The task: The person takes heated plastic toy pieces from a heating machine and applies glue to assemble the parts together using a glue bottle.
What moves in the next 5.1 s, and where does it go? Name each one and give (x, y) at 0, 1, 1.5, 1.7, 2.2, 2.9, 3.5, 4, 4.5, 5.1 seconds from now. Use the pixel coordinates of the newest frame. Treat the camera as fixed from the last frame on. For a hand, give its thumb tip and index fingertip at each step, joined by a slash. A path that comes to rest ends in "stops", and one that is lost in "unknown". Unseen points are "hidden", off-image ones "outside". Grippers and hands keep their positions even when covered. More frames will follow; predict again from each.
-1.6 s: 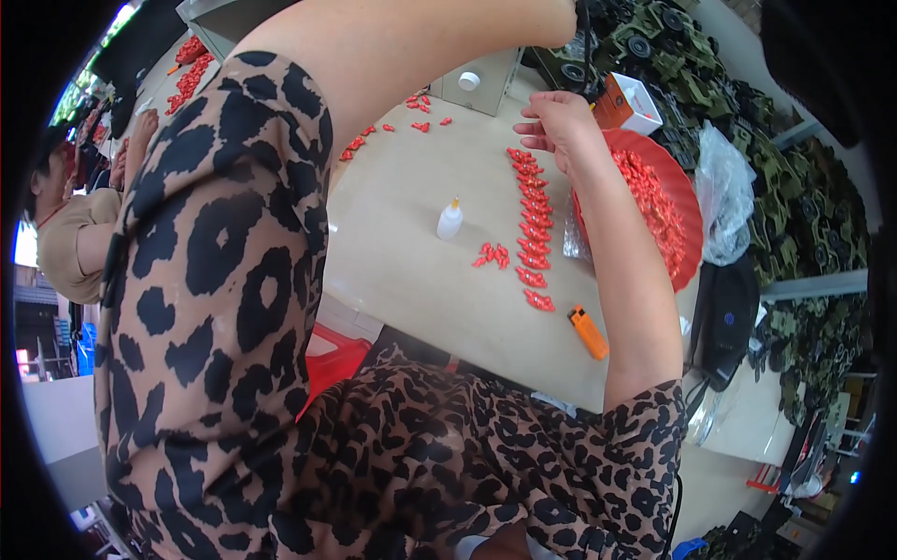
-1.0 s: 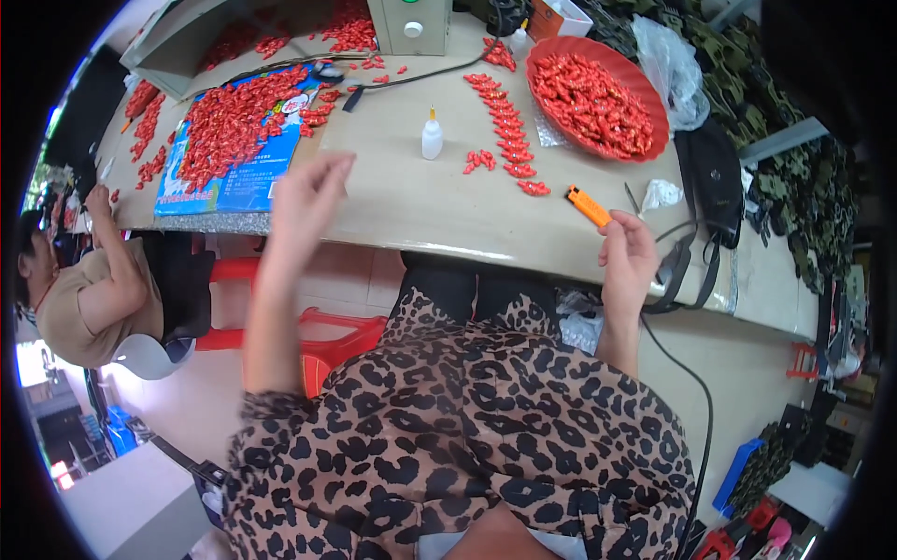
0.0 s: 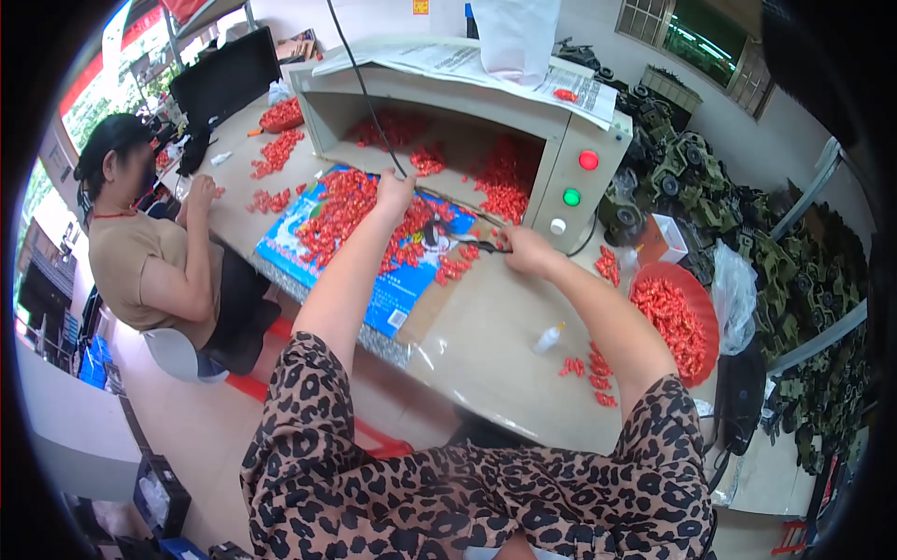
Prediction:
white glue bottle with yellow nozzle: (549, 337) (549, 337) (549, 337) (549, 337) (549, 337) (549, 337) (549, 337) (569, 344) (698, 417) (700, 410)
black clip device with cable: (440, 235) (722, 96) (656, 84) hidden hidden hidden hidden hidden hidden hidden
bunch of red plastic toy pieces: (601, 384) (601, 384) (601, 384) (601, 384) (601, 384) (601, 384) (601, 384) (601, 384) (617, 366) (679, 335)
left hand: (414, 177)/(395, 170) (663, 45)/outside (505, 111)/(500, 75) (456, 147)/(457, 114) (464, 230)/(472, 214) (538, 455)/(544, 445) (580, 406)/(581, 394) (569, 428)/(574, 416) (666, 423)/(662, 403) (728, 382)/(722, 376)
right hand: (513, 257)/(504, 237) (750, 94)/(738, 84) (660, 79)/(662, 80) (623, 101)/(623, 100) (667, 155)/(661, 136) (625, 451)/(628, 438) (604, 401)/(630, 369) (599, 412)/(623, 385) (713, 450)/(728, 433) (731, 436)/(745, 423)

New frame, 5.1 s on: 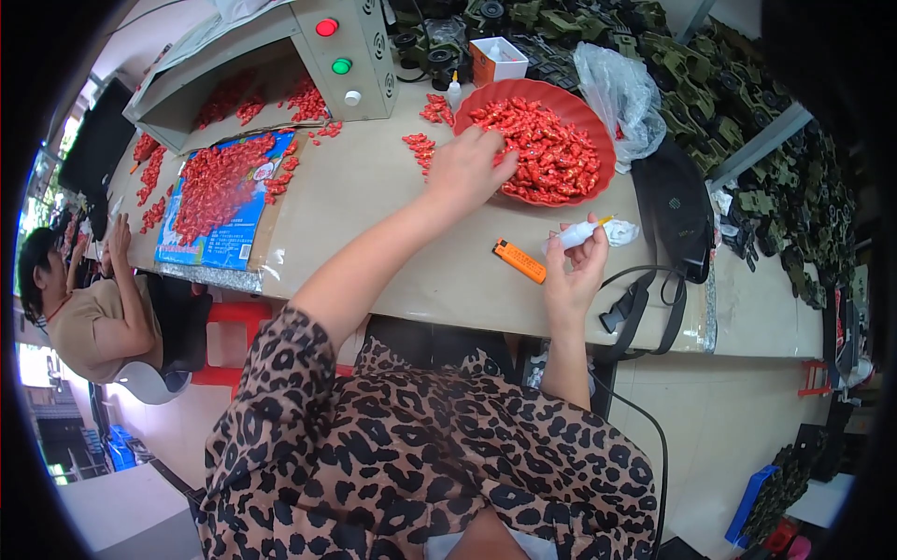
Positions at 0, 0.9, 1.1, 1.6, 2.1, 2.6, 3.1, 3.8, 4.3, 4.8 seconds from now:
white glue bottle with yellow nozzle: (577, 234) (554, 247) (554, 246) (551, 252) (523, 253) (429, 213) (423, 199) (427, 199) (437, 203) (439, 213)
bunch of red plastic toy pieces: (421, 147) (414, 174) (408, 168) (504, 122) hidden hidden hidden hidden hidden hidden
left hand: (508, 163)/(491, 159) (418, 170)/(415, 155) (409, 156)/(403, 149) (496, 114)/(484, 111) (389, 163)/(396, 157) (226, 141)/(210, 130) (272, 90)/(263, 80) (264, 92)/(263, 87) (255, 149)/(257, 141) (256, 145)/(258, 138)
right hand: (551, 243)/(585, 219) (521, 238)/(556, 211) (522, 233)/(556, 206) (514, 236)/(551, 210) (438, 260)/(461, 226) (276, 225)/(291, 197) (298, 176)/(319, 160) (308, 169)/(330, 155) (307, 179)/(326, 159) (309, 186)/(328, 166)

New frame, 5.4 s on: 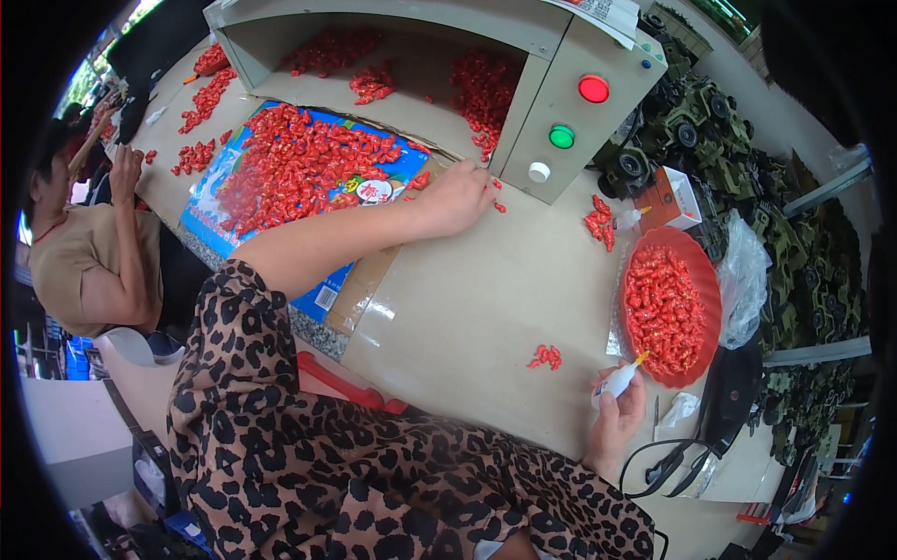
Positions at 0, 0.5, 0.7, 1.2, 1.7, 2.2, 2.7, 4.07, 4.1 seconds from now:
white glue bottle with yellow nozzle: (619, 379) (613, 377) (610, 376) (603, 374) (589, 368) (596, 359) (588, 347) (597, 336) (597, 335)
small bunch of red plastic toy pieces: (493, 195) (490, 195) (494, 199) (464, 167) (481, 89) hidden hidden hidden hidden
small heap of red plastic toy pieces: (371, 83) (371, 83) (371, 83) (371, 83) (371, 83) (371, 83) (375, 93) (447, 111) (447, 111)
left hand: (492, 194)/(486, 184) (490, 204)/(481, 197) (491, 211)/(477, 203) (470, 169)/(455, 172) (489, 96)/(482, 89) (485, 148)/(482, 138) (383, 71)/(386, 57) (394, 61)/(398, 53) (397, 63)/(401, 56)

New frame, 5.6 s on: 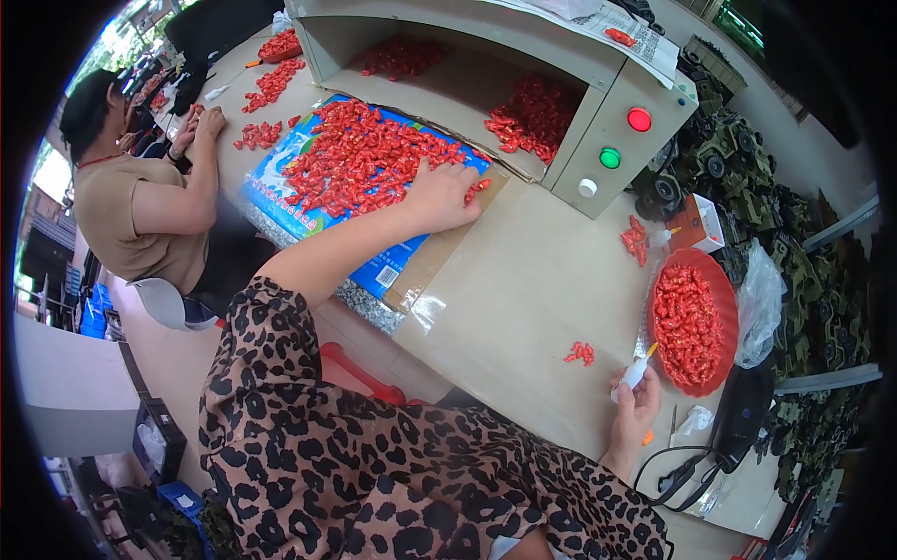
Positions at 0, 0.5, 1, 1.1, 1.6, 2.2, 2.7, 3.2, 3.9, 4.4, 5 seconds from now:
white glue bottle with yellow nozzle: (634, 374) (628, 358) (630, 354) (631, 352) (637, 342) (636, 314) (636, 322) (652, 338) (691, 418) (677, 439) (668, 449)
cluster of red plastic toy pieces: (446, 196) (423, 175) hidden hidden hidden hidden hidden hidden hidden hidden hidden
handful of red plastic toy pieces: hidden hidden (427, 142) (427, 142) (440, 138) (475, 83) (470, 83) (480, 109) stops
single red plastic toy piece: hidden hidden hidden hidden hidden hidden hidden hidden (656, 377) (637, 434) (630, 424)
left hand: (473, 201)/(468, 188) (448, 192)/(444, 166) (438, 176)/(439, 161) (440, 174)/(441, 159) (453, 158)/(448, 147) (498, 95)/(495, 84) (494, 98)/(496, 86) (542, 141)/(538, 135) (656, 389)/(659, 370) (639, 443)/(642, 427) (632, 435)/(631, 420)
right hand: (626, 385)/(641, 362) (618, 373)/(635, 349) (620, 368)/(637, 346) (622, 366)/(639, 344) (627, 352)/(642, 332) (628, 323)/(641, 306) (627, 331)/(640, 313) (644, 348)/(656, 329) (700, 425)/(700, 405) (686, 440)/(685, 432) (669, 451)/(677, 441)

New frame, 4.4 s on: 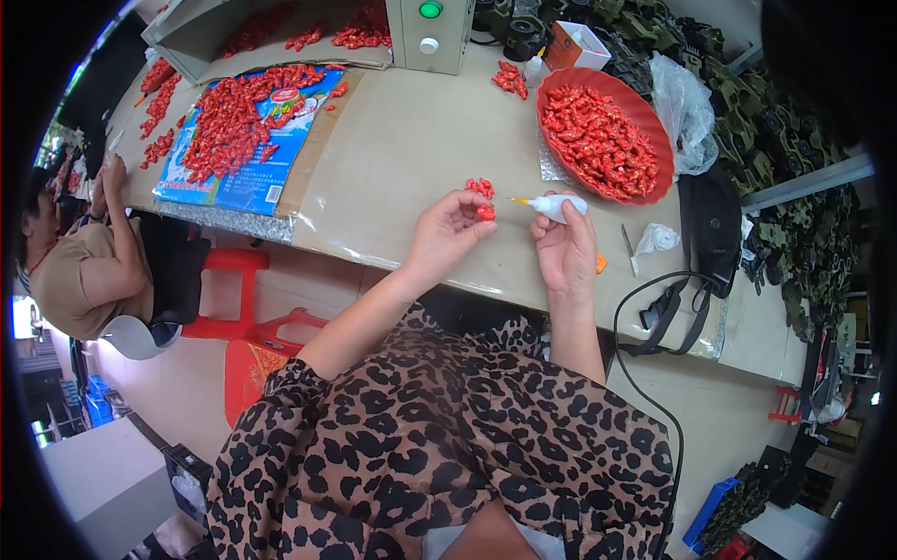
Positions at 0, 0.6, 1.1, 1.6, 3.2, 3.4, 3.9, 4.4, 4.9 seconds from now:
white glue bottle with yellow nozzle: (558, 207) (544, 219) (540, 224) (540, 222) (545, 223) (549, 223) (563, 205) (541, 220) (536, 223)
right hand: (572, 204)/(567, 195) (545, 220)/(556, 207) (536, 225)/(552, 212) (535, 224)/(551, 214) (539, 225)/(555, 214) (544, 221)/(560, 211) (578, 201)/(574, 194) (540, 219)/(550, 208) (533, 220)/(543, 211)

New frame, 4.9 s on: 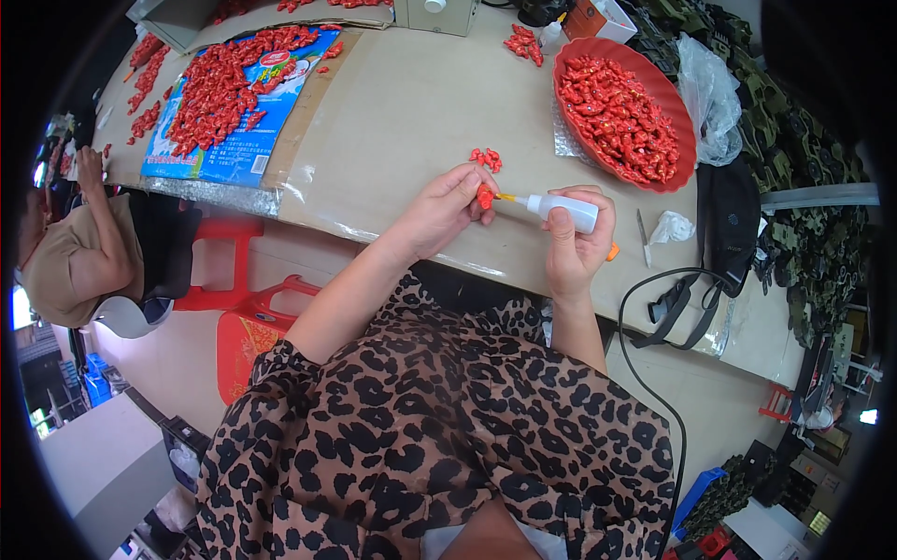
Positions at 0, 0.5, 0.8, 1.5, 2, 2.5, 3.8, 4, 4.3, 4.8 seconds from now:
white glue bottle with yellow nozzle: (563, 211) (565, 211) (567, 211) (569, 210) (587, 207) (578, 206) (576, 210) (575, 211) (580, 210) (586, 184)
single red plastic toy piece: (485, 197) (487, 193) (489, 191) (494, 190) (504, 182) (503, 183) (505, 184) (506, 182) (505, 181) (494, 172)
left hand: (477, 173)/(495, 193) (481, 170)/(498, 190) (481, 170)/(500, 186) (484, 170)/(504, 184) (491, 180)/(503, 176) (494, 188)/(501, 177) (499, 188)/(503, 178) (500, 187)/(504, 178) (498, 185)/(503, 175) (482, 165)/(498, 165)

